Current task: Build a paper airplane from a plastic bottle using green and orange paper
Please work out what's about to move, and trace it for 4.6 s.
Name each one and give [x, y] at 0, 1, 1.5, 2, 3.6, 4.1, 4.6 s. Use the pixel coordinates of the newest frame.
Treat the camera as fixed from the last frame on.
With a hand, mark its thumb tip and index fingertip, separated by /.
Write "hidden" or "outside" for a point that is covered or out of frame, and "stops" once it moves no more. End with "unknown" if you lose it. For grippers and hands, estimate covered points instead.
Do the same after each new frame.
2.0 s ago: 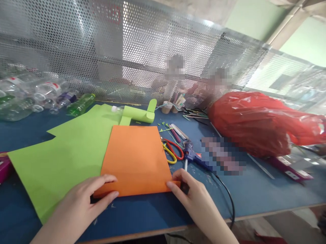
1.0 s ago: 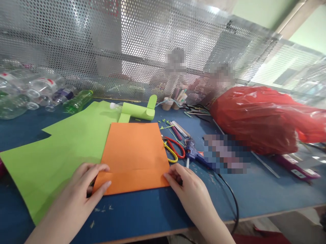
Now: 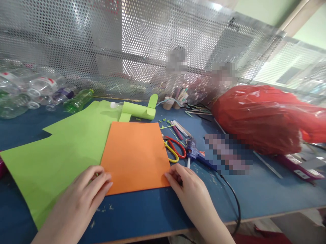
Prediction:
left hand: [108, 185]/[111, 179] [98, 190]/[119, 183] [119, 215]/[123, 193] [119, 212]/[123, 194] unknown
right hand: [169, 173]/[171, 179] [168, 173]/[171, 179] [168, 173]/[170, 179] [134, 209]/[129, 194] unknown

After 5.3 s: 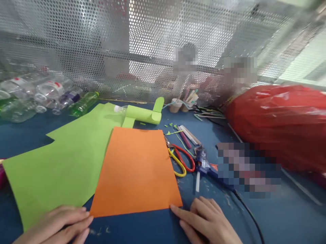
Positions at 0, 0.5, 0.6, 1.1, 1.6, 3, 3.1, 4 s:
orange paper sheet: [138, 169] [134, 174] [133, 175] [138, 121] [125, 151] [110, 159] [110, 157] [126, 158]
scissors with red and yellow handles: [177, 157] [177, 157] [177, 157] [177, 157] [177, 157] [185, 141] [185, 141] [180, 144]
right hand: [182, 217]/[171, 207] [164, 202]/[156, 181] [158, 200]/[152, 179] [180, 133]/[179, 130] [172, 151]/[170, 143] [173, 146]/[176, 143] unknown

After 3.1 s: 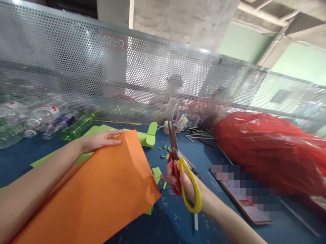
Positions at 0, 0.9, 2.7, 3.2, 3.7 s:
orange paper sheet: [99, 191] [117, 193] [153, 134] [127, 136] [94, 123]
scissors with red and yellow handles: [176, 171] [173, 173] [212, 156] [195, 157] [171, 180]
left hand: [123, 141]/[128, 133] [123, 145]/[130, 149] [122, 162]/[149, 148] [151, 159]/[147, 145] [140, 134]/[134, 125]

